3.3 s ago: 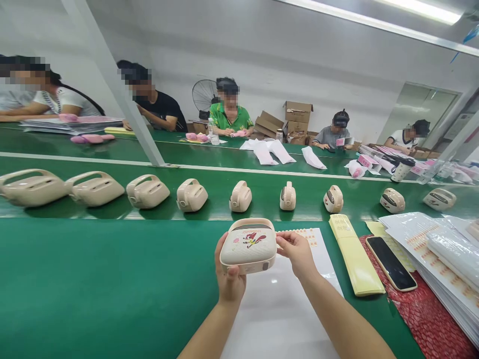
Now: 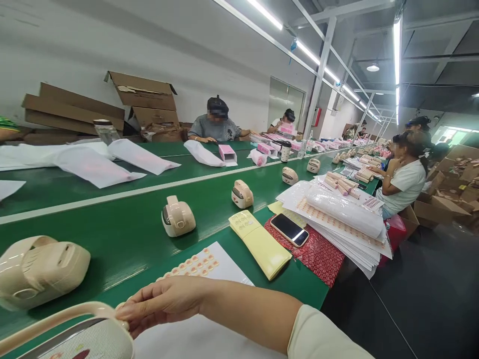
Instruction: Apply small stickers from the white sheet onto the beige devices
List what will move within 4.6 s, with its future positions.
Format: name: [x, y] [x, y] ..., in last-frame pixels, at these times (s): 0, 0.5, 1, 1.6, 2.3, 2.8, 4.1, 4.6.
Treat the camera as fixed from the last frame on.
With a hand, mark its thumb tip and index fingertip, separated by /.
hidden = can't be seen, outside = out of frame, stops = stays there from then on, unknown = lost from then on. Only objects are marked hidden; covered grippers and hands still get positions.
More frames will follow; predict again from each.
beige device with handle: [79, 339] outside outside outside outside [83, 356] [101, 358] outside

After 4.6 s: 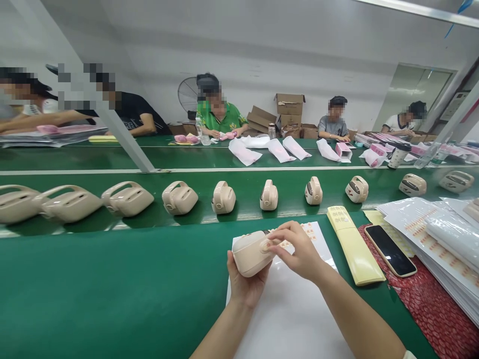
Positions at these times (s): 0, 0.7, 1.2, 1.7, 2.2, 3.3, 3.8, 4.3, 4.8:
beige device with handle: [254, 252] [246, 250] [245, 254] [243, 259] [261, 271] [268, 267] [266, 269] [249, 263] [246, 265]
right hand: [272, 244]/[268, 241] [266, 254]/[254, 249] [311, 224]/[308, 223] [310, 216]/[311, 218] [271, 251]/[276, 254] [283, 260]/[271, 250] [294, 237]/[288, 228] [280, 248]/[274, 249] [278, 254]/[270, 256]

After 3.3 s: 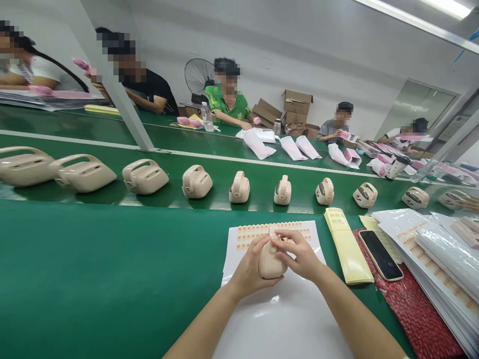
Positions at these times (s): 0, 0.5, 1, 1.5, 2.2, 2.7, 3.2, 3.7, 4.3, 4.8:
beige device with handle: [272, 256] [273, 257] [258, 250] [255, 251] [348, 206] [330, 188] stops
beige device with handle: [324, 191] [324, 191] [324, 191] [324, 191] [324, 191] [324, 191] [342, 191] [355, 186] [270, 253] [269, 249]
left hand: [277, 278]/[271, 240] [265, 259]/[260, 230] [243, 229]/[260, 224] [242, 230]/[258, 224] [276, 257]/[277, 247] unknown
right hand: [279, 254]/[268, 243] [291, 234]/[286, 224] [278, 242]/[273, 242] [277, 247]/[269, 248] [316, 212]/[319, 218] [315, 191]/[317, 195] [340, 193]/[343, 194] [353, 189]/[353, 190] [307, 236]/[306, 240] [341, 220]/[341, 223]

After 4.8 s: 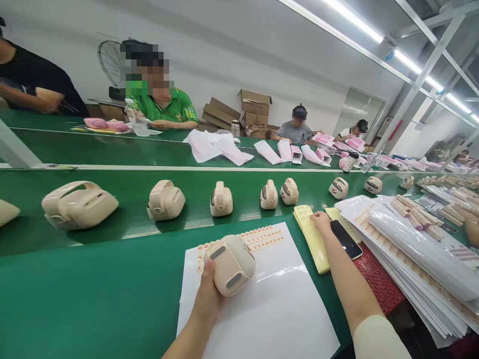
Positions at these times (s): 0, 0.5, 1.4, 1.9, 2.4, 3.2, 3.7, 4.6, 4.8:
beige device with handle: [230, 264] [229, 267] [231, 265] [229, 267] [231, 264] [206, 259] [199, 258] stops
left hand: [209, 255]/[224, 244] [215, 256]/[227, 246] [225, 254]/[223, 247] [226, 255]/[222, 247] [226, 256]/[222, 248] [179, 254]/[196, 240] [172, 259]/[199, 241] [181, 261]/[201, 241] [181, 261]/[201, 240]
right hand: [310, 215]/[310, 218] [311, 213]/[313, 215] [255, 246]/[260, 248] [245, 256]/[251, 258] [247, 260]/[248, 264] [298, 217]/[295, 213] [262, 229]/[262, 232] [225, 251]/[229, 255] [225, 249]/[227, 256]

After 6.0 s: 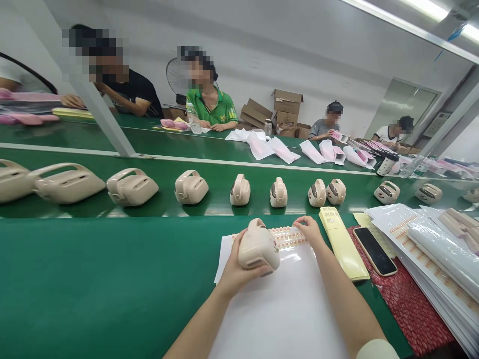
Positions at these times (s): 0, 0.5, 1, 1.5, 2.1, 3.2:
beige device with handle: [259, 248] [271, 259] [270, 260] [272, 261] [302, 239] hidden
beige device with handle: [387, 192] [387, 192] [387, 192] [387, 192] [387, 192] [337, 188]
left hand: [264, 266]/[252, 232] [275, 280]/[269, 244] [274, 281]/[269, 245] [275, 284]/[274, 246] [277, 273]/[275, 253] [279, 280]/[281, 270]
right hand: [293, 224]/[294, 226] [271, 249]/[276, 252] [275, 250]/[274, 254] [269, 254]/[272, 230] [309, 226]/[315, 226] [346, 189]/[346, 186]

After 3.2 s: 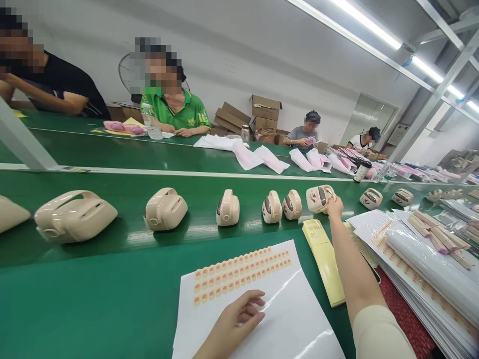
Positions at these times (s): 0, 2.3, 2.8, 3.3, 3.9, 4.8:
beige device with handle: [320, 198] [236, 302] [221, 294] [208, 287] [208, 291] [202, 295]
left hand: [262, 314]/[264, 299] [230, 278]/[230, 265] unknown
right hand: [328, 198]/[328, 195] [261, 281]/[264, 285] [320, 223]/[322, 222] [268, 247]/[267, 247] [230, 273]/[232, 282] [232, 277]/[228, 282]

